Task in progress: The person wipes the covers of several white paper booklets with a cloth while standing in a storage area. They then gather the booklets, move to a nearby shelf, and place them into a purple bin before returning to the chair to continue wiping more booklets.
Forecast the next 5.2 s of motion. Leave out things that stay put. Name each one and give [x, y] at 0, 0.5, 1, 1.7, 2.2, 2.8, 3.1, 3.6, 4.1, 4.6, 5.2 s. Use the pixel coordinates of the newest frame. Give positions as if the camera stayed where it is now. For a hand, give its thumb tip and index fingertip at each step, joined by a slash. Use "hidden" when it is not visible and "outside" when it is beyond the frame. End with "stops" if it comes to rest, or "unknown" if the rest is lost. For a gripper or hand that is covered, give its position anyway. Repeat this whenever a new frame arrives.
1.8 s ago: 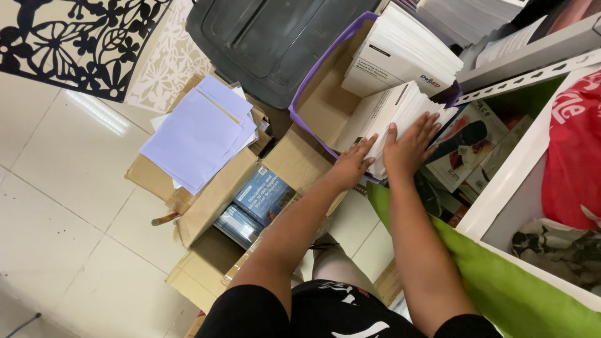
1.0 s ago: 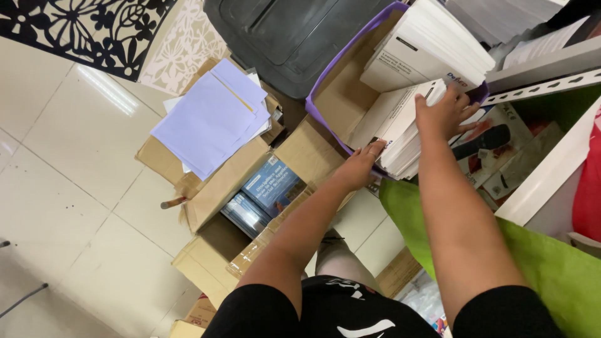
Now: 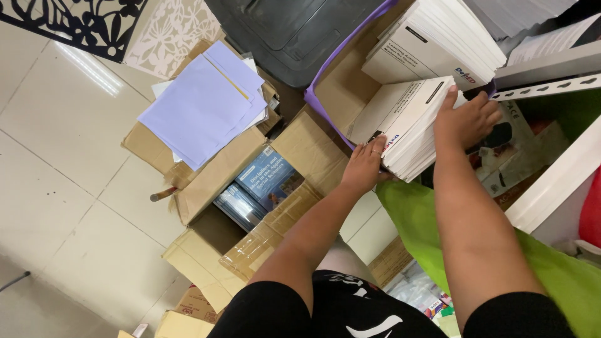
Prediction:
stack of white booklets: [406, 124] [408, 122] [408, 122] [414, 124] [417, 123] [422, 136] [422, 136] hidden hidden hidden hidden
left hand: [394, 181]/[382, 137] [396, 182]/[383, 135] [395, 181]/[382, 140] [398, 181]/[385, 141] [334, 211]/[315, 170] [255, 323]/[236, 311] outside outside outside outside outside
right hand: [450, 91]/[478, 98] [455, 87]/[472, 98] [456, 88]/[473, 97] [460, 88]/[467, 98] [471, 84]/[490, 95] [320, 182]/[325, 161] [284, 309]/[272, 299] [264, 324]/[261, 318] outside/[206, 336] outside outside

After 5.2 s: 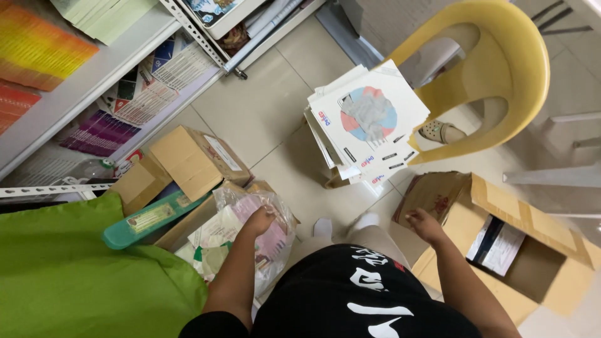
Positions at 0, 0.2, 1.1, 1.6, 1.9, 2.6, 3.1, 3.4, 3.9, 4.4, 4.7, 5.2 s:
round pink, blue and grey cloth: [368, 114] [368, 114] [368, 114] [368, 114] [368, 114] [366, 93] [373, 91] [374, 96] [360, 77] [301, 138] [291, 149] [308, 127]
white DepEd booklet: [369, 115] [369, 115] [369, 115] [365, 104] [364, 105] [370, 98] [375, 95] [377, 97] [360, 97] [301, 127] [293, 126] [305, 107]
left hand: [276, 214]/[272, 208] [277, 214]/[273, 210] [336, 102]/[335, 82] [331, 92]/[333, 82] [332, 90]/[333, 82] [327, 90]/[334, 78] [339, 75]/[350, 72] [349, 62]/[361, 65] [347, 57]/[356, 67] [306, 81]/[314, 95] [303, 65]/[309, 79] unknown
right hand: [406, 216]/[407, 214] [407, 210]/[407, 209] [372, 146]/[386, 131] [353, 151]/[370, 137] [337, 152]/[352, 146] [282, 187]/[292, 190] [257, 174]/[264, 179] [281, 146]/[291, 153] [335, 67]/[361, 77] [298, 130]/[303, 172] [287, 151]/[296, 168] [301, 131]/[314, 149]

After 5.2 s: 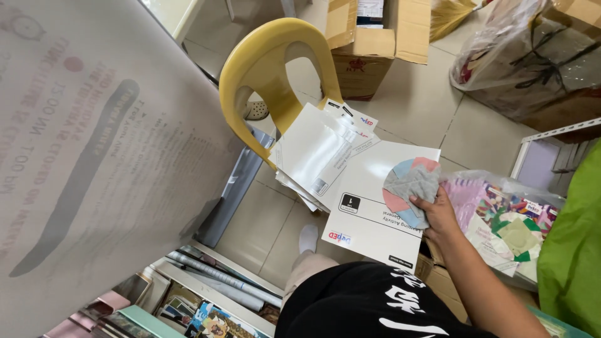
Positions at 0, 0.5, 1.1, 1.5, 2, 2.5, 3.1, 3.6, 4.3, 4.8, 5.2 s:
round pink, blue and grey cloth: [411, 192] [409, 187] [415, 197] [426, 195] [454, 201] [431, 200] [421, 195] [431, 185] [406, 196] [426, 176] [451, 175]
white DepEd booklet: [381, 205] [383, 203] [385, 207] [389, 197] [411, 203] [429, 181] [424, 179] [426, 191] [412, 169] [423, 182] [411, 206]
right hand: [411, 198]/[420, 179] [412, 195]/[421, 174] [415, 201]/[424, 185] [422, 201]/[433, 180] [443, 205]/[470, 191] [395, 213]/[399, 186] [386, 205]/[394, 176] [395, 194]/[408, 161] [373, 210]/[380, 176] [391, 186]/[406, 153] [421, 184]/[439, 154]

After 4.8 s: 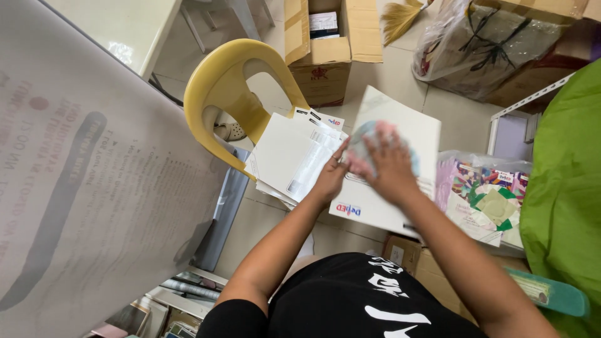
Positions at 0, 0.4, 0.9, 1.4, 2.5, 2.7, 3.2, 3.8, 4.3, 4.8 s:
round pink, blue and grey cloth: [381, 152] [407, 149] [360, 185] [446, 206] [434, 145] [382, 168] [374, 169] [382, 164] [424, 192] [466, 177]
white DepEd booklet: [387, 161] [379, 185] [362, 157] [397, 164] [431, 176] [417, 164] [406, 157] [410, 168] [378, 172] [400, 163]
left hand: [348, 160]/[349, 138] [348, 168]/[353, 147] [334, 156]/[330, 138] [346, 157]/[325, 135] [368, 165]/[370, 141] [356, 157]/[358, 134] [353, 155]/[353, 132] [359, 162]/[358, 137] [335, 166]/[336, 138] [348, 194]/[364, 164]
right hand: [357, 170]/[365, 137] [386, 164]/[398, 134] [362, 212]/[356, 175] [436, 190]/[443, 176] [394, 160]/[415, 130] [355, 183]/[360, 151] [350, 187]/[356, 154] [361, 177]/[365, 149] [418, 188]/[425, 178] [457, 181]/[455, 172]

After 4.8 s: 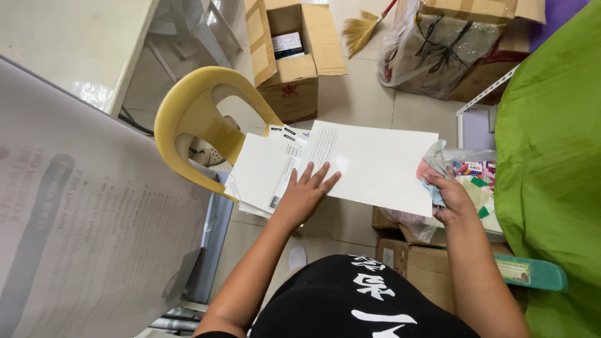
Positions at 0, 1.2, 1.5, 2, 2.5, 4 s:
round pink, blue and grey cloth: [434, 172] [389, 175] [411, 140] [388, 146] [366, 157] [462, 239]
white DepEd booklet: [370, 167] [349, 193] [353, 174] [358, 162] [361, 170] [455, 207]
left hand: [324, 203]/[334, 172] [316, 190]/[317, 160] [319, 189]/[312, 151] [316, 177]/[312, 150] [322, 179]/[321, 158] [339, 222]/[329, 213]
right hand: [427, 177]/[424, 168] [388, 178]/[389, 165] [403, 155]/[421, 126] [373, 167]/[386, 142] [346, 177]/[356, 143] [459, 236]/[468, 232]

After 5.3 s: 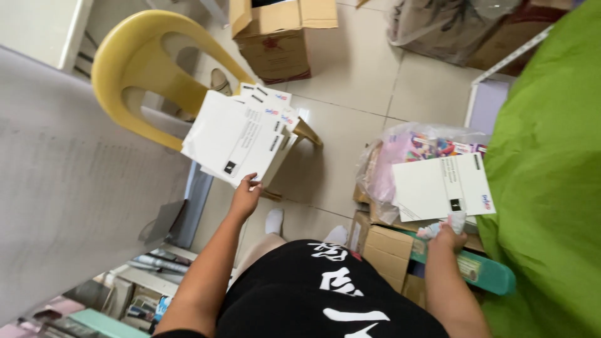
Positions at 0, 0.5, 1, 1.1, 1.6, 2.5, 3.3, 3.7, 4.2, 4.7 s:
round pink, blue and grey cloth: [443, 226] [368, 233] [312, 207] [317, 211] [335, 204] [347, 178] [304, 142] [262, 167] [269, 143] [294, 124]
white DepEd booklet: [232, 139] [234, 144] [236, 144] [235, 142] [235, 138] [309, 161] [297, 171] [279, 135] [283, 139] [283, 168]
left hand: [261, 185]/[256, 174] [228, 190]/[237, 172] [235, 180]/[244, 164] [236, 179]/[244, 165] [220, 152]/[227, 139] [248, 172]/[247, 135] [245, 176]/[250, 139] [235, 159]/[230, 127] [235, 159]/[233, 126] [236, 170]/[239, 137]
right hand: [443, 224]/[458, 226] [365, 228]/[376, 223] [306, 206]/[312, 197] [311, 208]/[317, 199] [333, 193]/[339, 186] [346, 162]/[351, 157] [275, 155]/[290, 120] [243, 185]/[244, 151] [248, 160]/[258, 122] [269, 142]/[283, 104]

